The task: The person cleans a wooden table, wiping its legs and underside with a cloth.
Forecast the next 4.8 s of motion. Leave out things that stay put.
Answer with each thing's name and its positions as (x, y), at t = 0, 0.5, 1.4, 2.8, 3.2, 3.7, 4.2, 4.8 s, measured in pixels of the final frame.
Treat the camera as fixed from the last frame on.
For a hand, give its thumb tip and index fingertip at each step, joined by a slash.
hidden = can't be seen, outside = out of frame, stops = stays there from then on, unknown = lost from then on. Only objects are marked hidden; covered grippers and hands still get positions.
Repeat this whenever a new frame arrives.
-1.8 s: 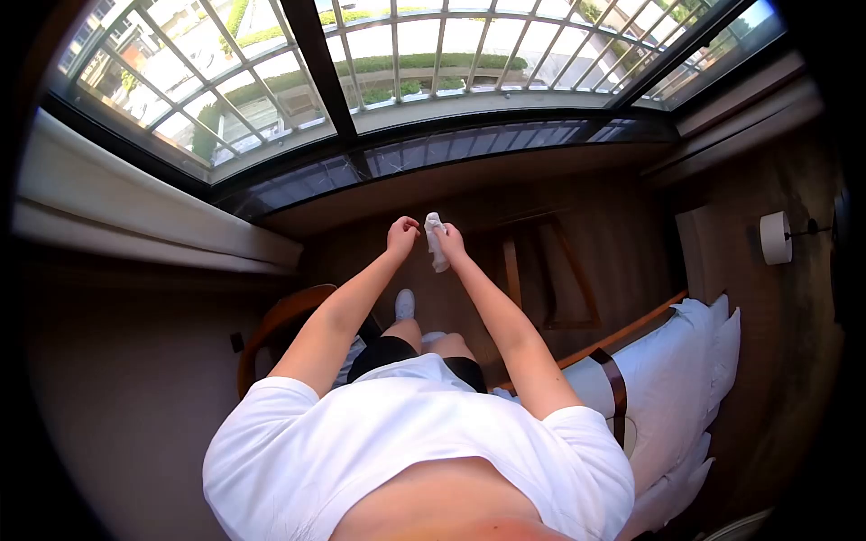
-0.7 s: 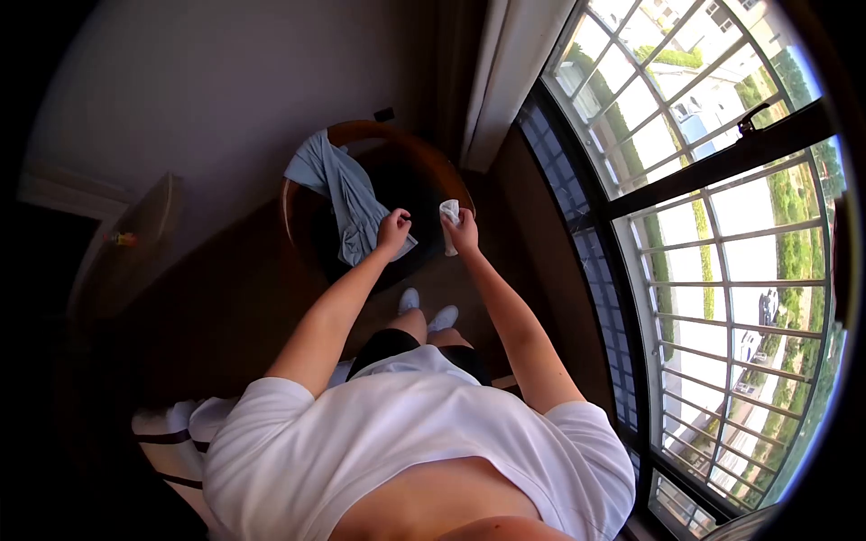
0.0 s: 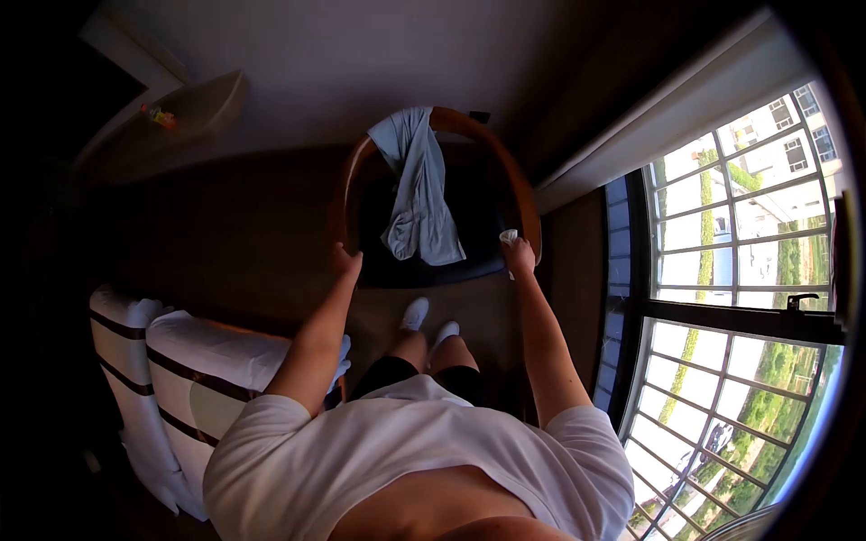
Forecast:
white cleaning cloth: (509, 243) (526, 248) (530, 308) (520, 341) (550, 363) (565, 390) (562, 425) (530, 451)
wooden armchair with black seat: (437, 206) (431, 207) (432, 253) (462, 287) stops
gray-blue garment: (418, 187) (417, 190) (418, 237) (446, 257) (446, 257) (446, 257) (446, 257) hidden
left hand: (360, 249)/(341, 241) (352, 258)/(329, 247) (357, 322)/(327, 303) (521, 320)/(518, 322) (562, 345)/(561, 345) (578, 386)/(577, 384) (571, 424)/(569, 421) (542, 454)/(542, 451)
right hand: (501, 243)/(513, 244) (524, 234)/(545, 229) (528, 293)/(546, 293) (527, 327)/(526, 327) (561, 352)/(558, 350) (578, 383)/(578, 379) (576, 424)/(577, 421) (543, 453)/(542, 451)

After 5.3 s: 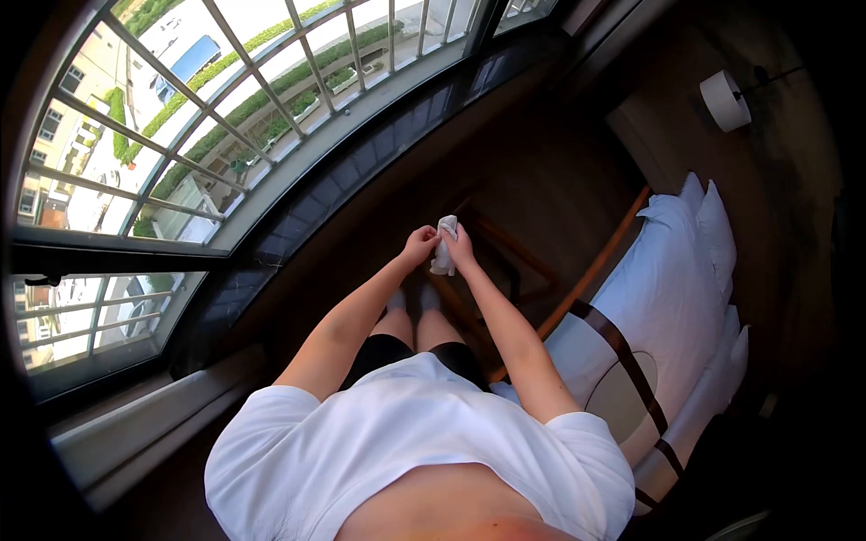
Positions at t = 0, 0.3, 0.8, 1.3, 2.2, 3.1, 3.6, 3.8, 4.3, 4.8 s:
white cleaning cloth: (444, 245) (462, 257) (487, 286) (488, 298) (485, 302) (476, 303) (457, 278) (455, 270) (467, 285) (476, 292)
left hand: (442, 237)/(439, 237) (461, 246)/(459, 248) (478, 280)/(483, 266) (452, 281)/(454, 276) (426, 276)/(427, 272) (413, 260)/(406, 254) (418, 252)/(410, 247) (419, 246)/(412, 240) (424, 240)/(415, 230) (425, 241)/(418, 231)
right hand: (440, 229)/(443, 223) (465, 247)/(470, 239) (485, 282)/(496, 272) (488, 294)/(498, 287) (483, 300)/(495, 293) (469, 315)/(482, 299) (447, 279)/(453, 269) (445, 271)/(450, 261) (470, 292)/(468, 277) (481, 303)/(482, 285)

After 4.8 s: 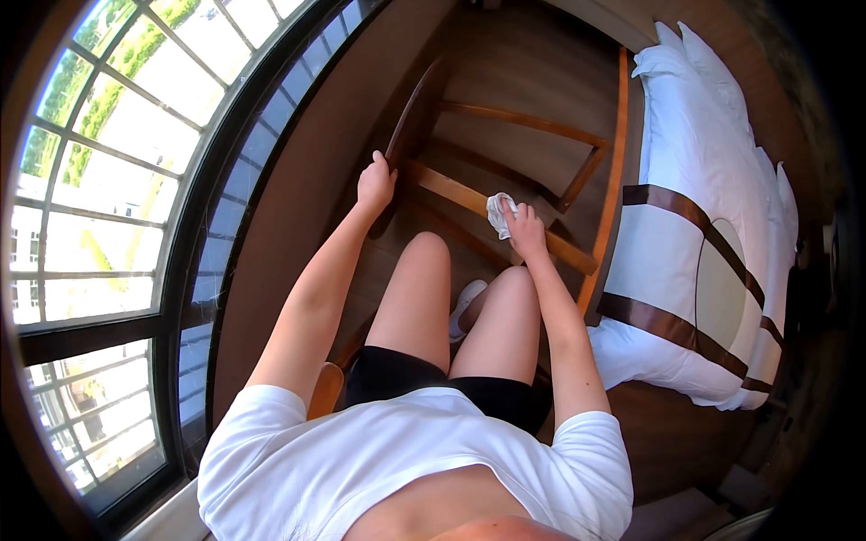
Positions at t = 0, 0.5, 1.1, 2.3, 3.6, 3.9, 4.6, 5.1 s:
white cleaning cloth: (502, 214) (517, 223) (522, 193) (519, 198) (486, 183) (548, 207) (531, 197) (498, 186)
round wooden table: (484, 176) (488, 197) (491, 188) (484, 186) stops
left hand: (393, 170)/(378, 161) (403, 183)/(386, 171) (407, 166)/(395, 148) (410, 165)/(397, 157) (410, 163)/(395, 148) stops
right hand: (515, 227)/(505, 198) (527, 238)/(521, 210) (527, 206)/(518, 181) (513, 207)/(514, 180) (490, 189)/(478, 169) (544, 214)/(541, 188) (520, 195)/(534, 180) (491, 192)/(498, 167)

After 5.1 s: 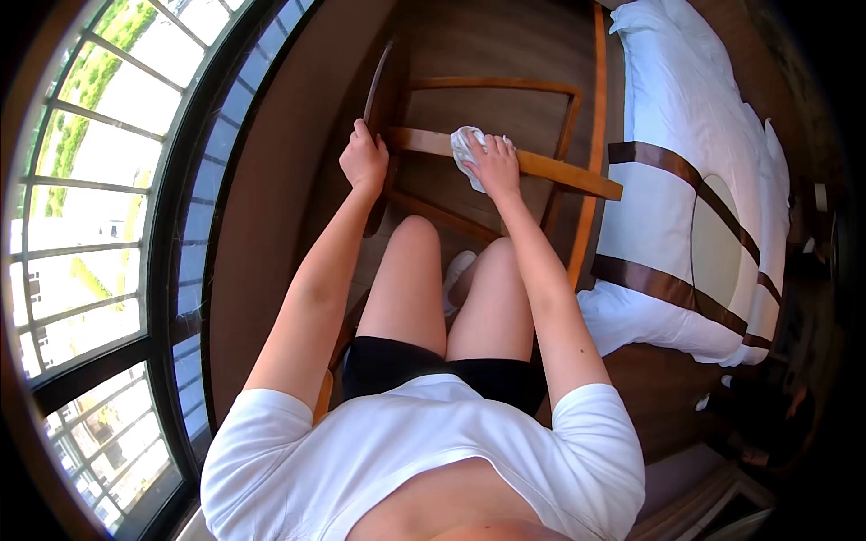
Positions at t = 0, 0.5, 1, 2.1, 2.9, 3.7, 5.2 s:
white cleaning cloth: (475, 154) (515, 171) (436, 145) (492, 151) (434, 144) (532, 166) (480, 152)
right hand: (468, 161)/(472, 134) (516, 182)/(512, 155) (442, 152)/(438, 137) (502, 158)/(493, 139) (437, 145)/(435, 128) (534, 175)/(531, 150) (487, 159)/(477, 139)

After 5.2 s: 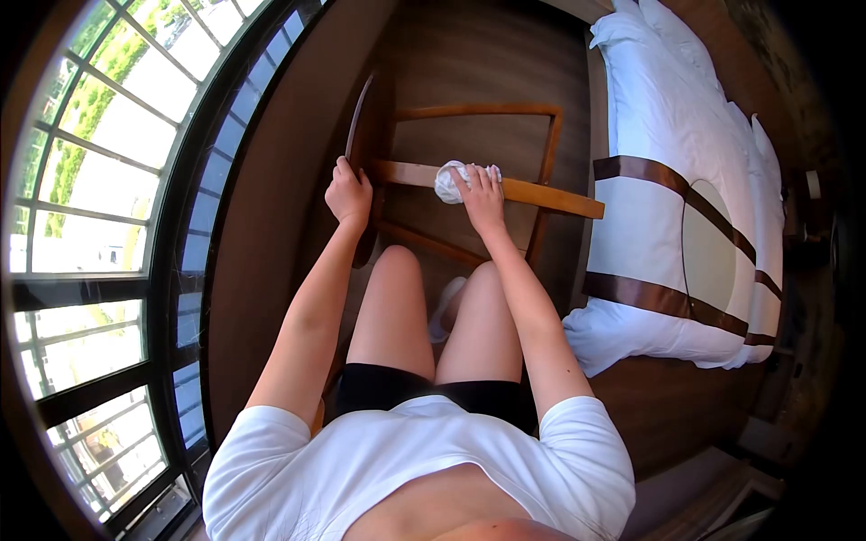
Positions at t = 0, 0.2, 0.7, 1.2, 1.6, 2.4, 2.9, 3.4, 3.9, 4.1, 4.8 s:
white cleaning cloth: (460, 181) (508, 187) (530, 186) (481, 176) (531, 192) (525, 184) (485, 176) (580, 203) (558, 190) (521, 183) (445, 171)
right hand: (467, 188)/(456, 168) (516, 196)/(506, 176) (531, 199)/(534, 173) (478, 192)/(480, 160) (533, 201)/(532, 174) (515, 198)/(528, 167) (489, 184)/(482, 163) (579, 214)/(587, 189) (553, 206)/(570, 181) (516, 194)/(526, 170) (445, 183)/(438, 158)

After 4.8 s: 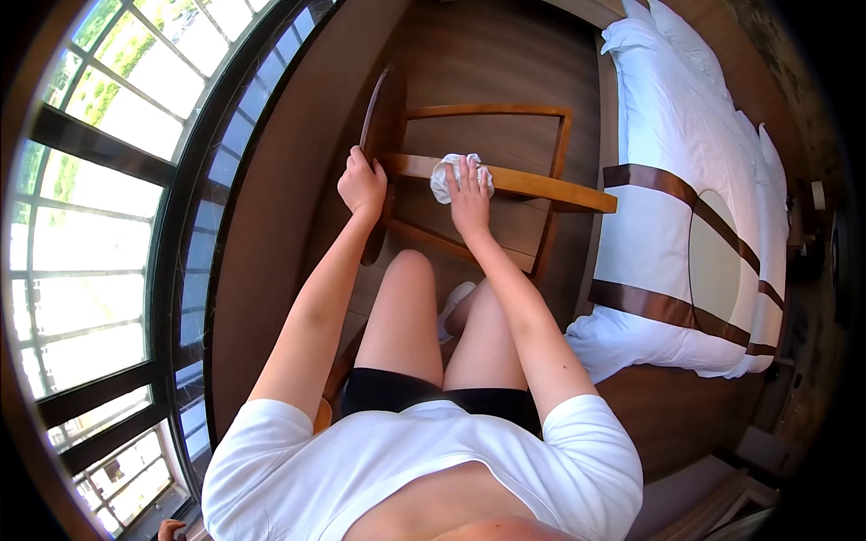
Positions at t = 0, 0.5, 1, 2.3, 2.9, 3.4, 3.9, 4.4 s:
white cleaning cloth: (457, 176) (411, 170) (502, 187) (468, 177) (576, 201) (559, 194) (537, 184) (486, 173)
right hand: (457, 188)/(450, 163) (408, 179)/(396, 158) (509, 195)/(502, 177) (464, 175)/(462, 167) (577, 210)/(580, 186) (555, 206)/(562, 181) (534, 195)/(537, 168) (485, 179)/(482, 158)

